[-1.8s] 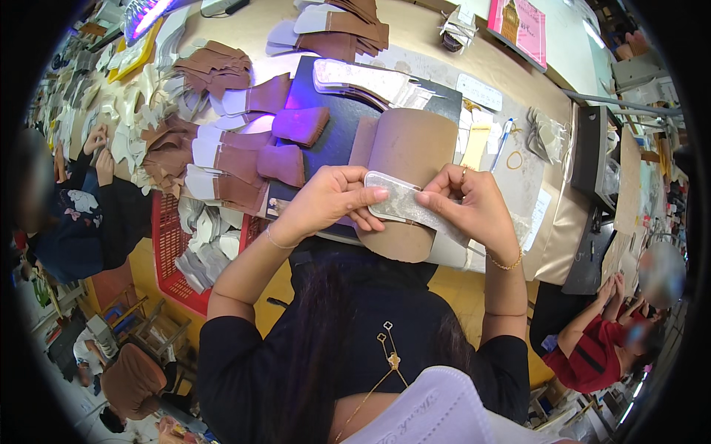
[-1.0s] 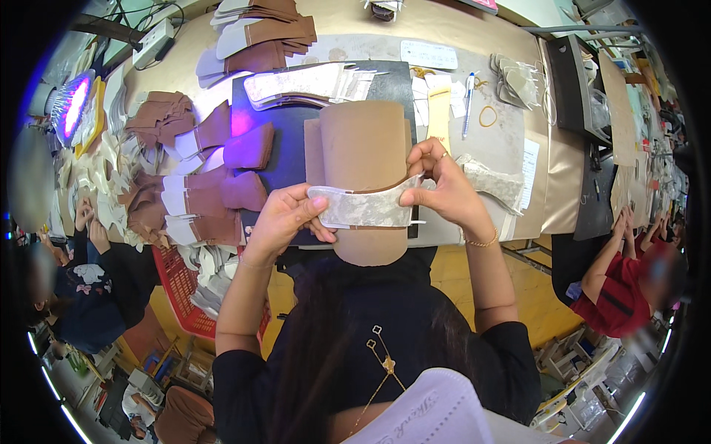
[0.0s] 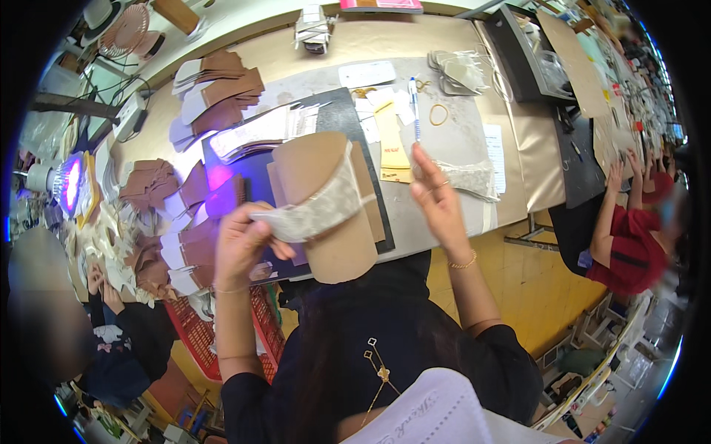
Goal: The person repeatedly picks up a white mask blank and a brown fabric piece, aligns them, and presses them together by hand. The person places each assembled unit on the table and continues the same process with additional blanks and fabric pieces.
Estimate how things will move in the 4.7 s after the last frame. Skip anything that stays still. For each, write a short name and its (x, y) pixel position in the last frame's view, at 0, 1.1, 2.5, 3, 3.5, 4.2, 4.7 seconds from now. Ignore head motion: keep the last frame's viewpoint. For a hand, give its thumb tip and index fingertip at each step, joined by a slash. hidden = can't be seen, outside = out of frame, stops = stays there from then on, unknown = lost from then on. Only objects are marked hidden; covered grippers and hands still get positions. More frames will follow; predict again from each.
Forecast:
white mask blank: (319, 211) (255, 131) stops
white mask blank: (469, 178) (455, 175) (460, 180) (468, 182) (441, 168) (341, 216) (339, 219)
brown and white fabric piece: (189, 189) (195, 190) (193, 192) (183, 189) (328, 220) (320, 226) (326, 225)
left hand: (260, 220)/(275, 216) (185, 203)/(173, 213) (188, 186)/(186, 188) (163, 200)/(165, 188) (305, 213)/(312, 217) (257, 202)/(310, 215) (303, 221)/(310, 220)
right hand: (418, 184)/(414, 153) (472, 185)/(468, 167) (473, 189)/(478, 176) (475, 190)/(476, 176) (444, 162)/(443, 158) (335, 208)/(347, 204) (345, 212)/(350, 201)

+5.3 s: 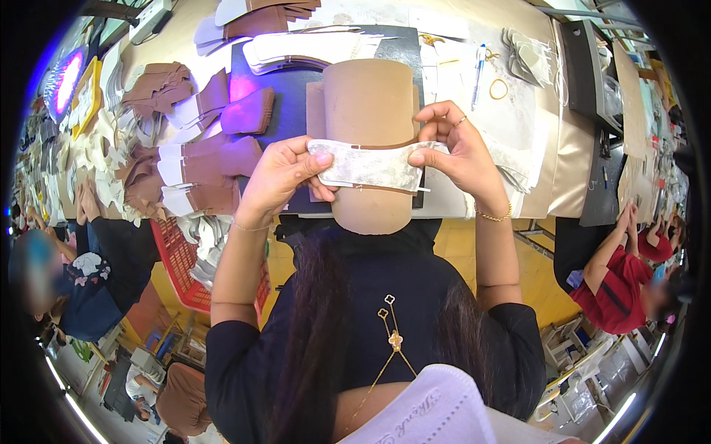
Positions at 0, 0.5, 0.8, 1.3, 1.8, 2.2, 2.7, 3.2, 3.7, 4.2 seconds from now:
white mask blank: (370, 166) (374, 159) (365, 165) (293, 36) (304, 41) stops
brown and white fabric piece: (370, 164) (368, 163) (366, 162) (288, 40) hidden hidden hidden hidden hidden hidden
white mask blank: (509, 174) (509, 174) (509, 174) (509, 174) (509, 174) (501, 176) (508, 193) (516, 179) (515, 139) (379, 175)
brown and white fabric piece: (200, 103) (200, 103) (200, 103) (202, 102) (204, 101) (208, 99) (200, 100) (197, 75) (375, 146) (345, 164)
left hand: (329, 152)/(336, 157) (322, 156)/(327, 162) (322, 155)/(326, 159) (256, 33)/(257, 37) (186, 110)/(176, 122) (201, 107)/(184, 111) (185, 105)/(191, 92) (172, 90)/(191, 69) (299, 143)/(318, 137) (310, 123)/(348, 156)
right hand: (408, 156)/(414, 115) (348, 242)/(326, 175) (423, 196)/(433, 127) (501, 162)/(501, 145) (505, 164)/(508, 161) (509, 183)/(512, 169) (507, 186)/(516, 180) (518, 165)/(523, 163) (523, 133)/(520, 118) (396, 154)/(408, 152)

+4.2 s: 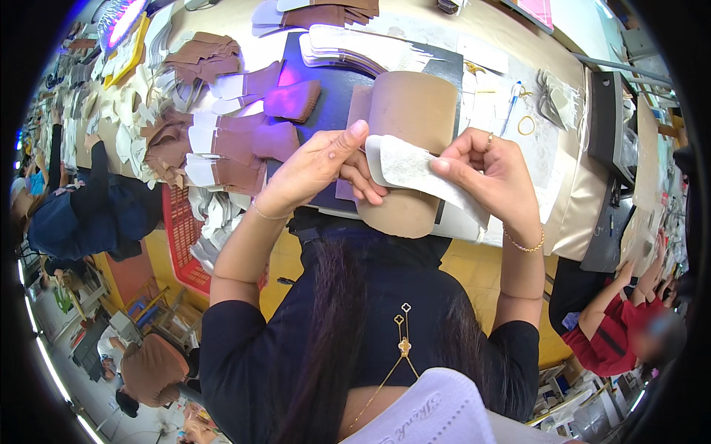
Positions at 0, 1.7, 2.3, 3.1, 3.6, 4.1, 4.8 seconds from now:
white mask blank: (424, 174) (428, 168) (403, 162) (362, 39) stops
brown and white fabric piece: (383, 164) (426, 157) (406, 159) hidden hidden hidden hidden
white mask blank: hidden (540, 182) (540, 182) (540, 182) (509, 175) (519, 201) (537, 230)
left hand: (359, 119)/(383, 159) (357, 151)/(364, 159) (363, 147)/(365, 159) (287, 31)/(279, 45) (235, 87)/(220, 96) (242, 89)/(228, 89) (221, 82)/(230, 77)
right hand: (432, 164)/(442, 165) (358, 236)/(361, 152) (453, 185)/(456, 136) (511, 195)/(516, 180) (519, 194)/(520, 193) (519, 209)/(527, 205) (525, 209)/(533, 204)

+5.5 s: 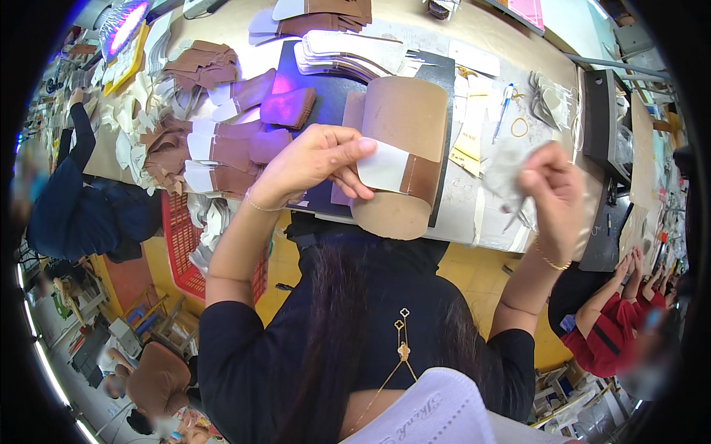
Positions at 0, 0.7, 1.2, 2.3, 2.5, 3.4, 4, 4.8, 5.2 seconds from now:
white mask blank: (511, 172) (389, 165) (396, 167) (385, 147) (400, 149) (349, 48) stops
brown and white fabric piece: (400, 172) (388, 171) (399, 170) (381, 148) (400, 149) hidden hidden hidden hidden
white mask blank: hidden hidden hidden (513, 170) (513, 170) (513, 170) (494, 168) (512, 202) (525, 143)
brown and white fabric piece: hidden hidden hidden (319, 4) (319, 4) (319, 4) (309, 3) (358, 15) (423, 141)
left hand: (375, 139)/(376, 163) (357, 131)/(370, 165) (362, 155)/(366, 167) (366, 147)/(369, 155) (366, 149)/(369, 155) (236, 62)/(232, 70) (270, 18)/(265, 22) (336, 13)/(331, 9) (390, 129)/(387, 123)
right hand: (520, 172)/(524, 166) (406, 163)/(421, 165) (422, 177)/(434, 155) (374, 209)/(385, 132) (451, 186)/(445, 127) (516, 195)/(518, 180) (519, 210)/(522, 203) (512, 213)/(517, 209) (542, 187)/(545, 177)

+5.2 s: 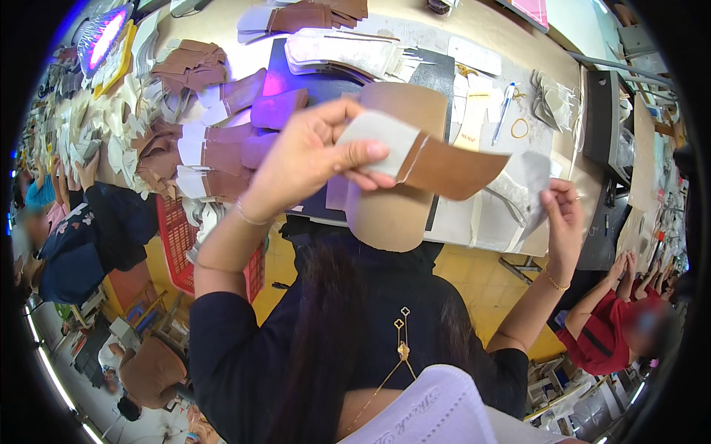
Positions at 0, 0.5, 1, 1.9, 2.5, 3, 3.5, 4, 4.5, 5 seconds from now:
white mask blank: (531, 189) (383, 182) (382, 175) (392, 175) (383, 172) (393, 172) (403, 90) (335, 45) stops
brown and white fabric piece: (420, 155) (381, 173) (382, 181) (392, 179) (380, 176) (393, 171) (402, 100) (334, 51) hidden hidden
left hand: (385, 141)/(382, 132) (327, 118)/(369, 157) (359, 146)/(374, 161) (352, 160)/(361, 167) (359, 159)/(363, 171) (359, 157)/(360, 171) (323, 79)/(344, 86) (298, 33)/(283, 46) outside outside
right hand: (541, 193)/(544, 182) (404, 167)/(418, 168) (395, 162)/(412, 162) (432, 173)/(468, 127) (363, 223)/(366, 154) (440, 204)/(459, 149) (486, 198)/(480, 149) (503, 200)/(508, 165) (504, 193)/(511, 177) (504, 195)/(513, 182)

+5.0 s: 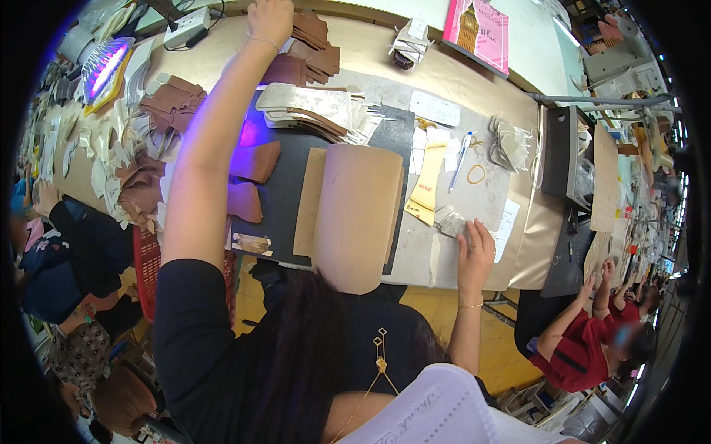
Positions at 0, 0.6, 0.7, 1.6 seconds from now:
white mask blank: (453, 223) (453, 223) (456, 224) (470, 259)
brown and white fabric piece: (302, 27) (311, 27) (314, 28) (382, 235)
left hand: (281, 9)/(279, 10) (304, 21)/(296, 14) (318, 30)/(312, 25) (351, 212)/(363, 197)

